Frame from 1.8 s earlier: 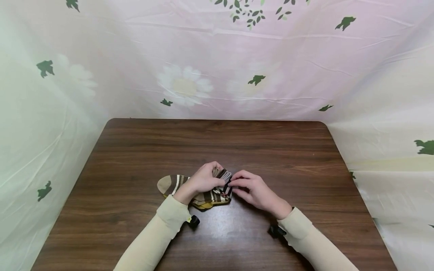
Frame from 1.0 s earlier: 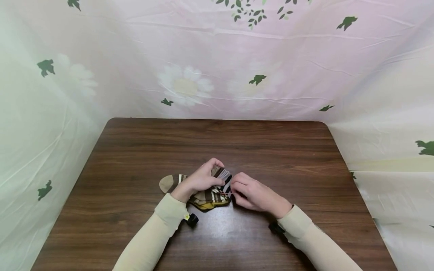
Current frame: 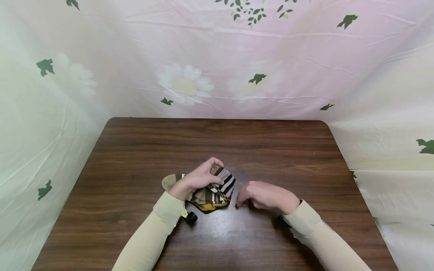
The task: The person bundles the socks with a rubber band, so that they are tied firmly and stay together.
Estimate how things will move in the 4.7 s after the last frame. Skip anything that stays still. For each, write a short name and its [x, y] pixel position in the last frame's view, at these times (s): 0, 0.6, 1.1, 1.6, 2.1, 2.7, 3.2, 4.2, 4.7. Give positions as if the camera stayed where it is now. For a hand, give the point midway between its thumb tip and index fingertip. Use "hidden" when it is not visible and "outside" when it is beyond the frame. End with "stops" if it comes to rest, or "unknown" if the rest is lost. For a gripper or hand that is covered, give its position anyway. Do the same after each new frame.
stack of striped socks: [206, 196] [206, 194] [206, 194] [208, 195] [212, 196] [214, 197] [215, 198] [219, 196] [219, 199]
thin red rubber band: [234, 197] [228, 195] [231, 181] [237, 183] [236, 180] [240, 180] [238, 184] [244, 183] [244, 184]
left hand: [226, 175] [224, 173] [223, 172] [225, 174] [234, 176] [239, 178] [241, 181] [245, 182] [246, 189]
right hand: [248, 205] [237, 203] [242, 175] [238, 178] [234, 179] [237, 179] [237, 181] [242, 183] [243, 186]

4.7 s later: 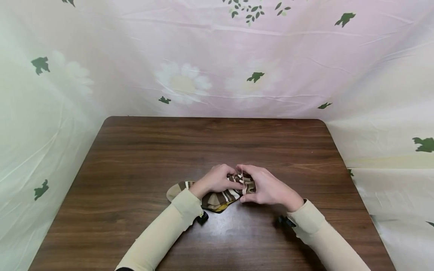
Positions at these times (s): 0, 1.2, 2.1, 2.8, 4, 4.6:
left hand: [244, 188] [244, 189] [242, 185] [242, 185] [236, 188] [209, 186]
right hand: [242, 185] [240, 193] [240, 187] [240, 185] [250, 186] [253, 179]

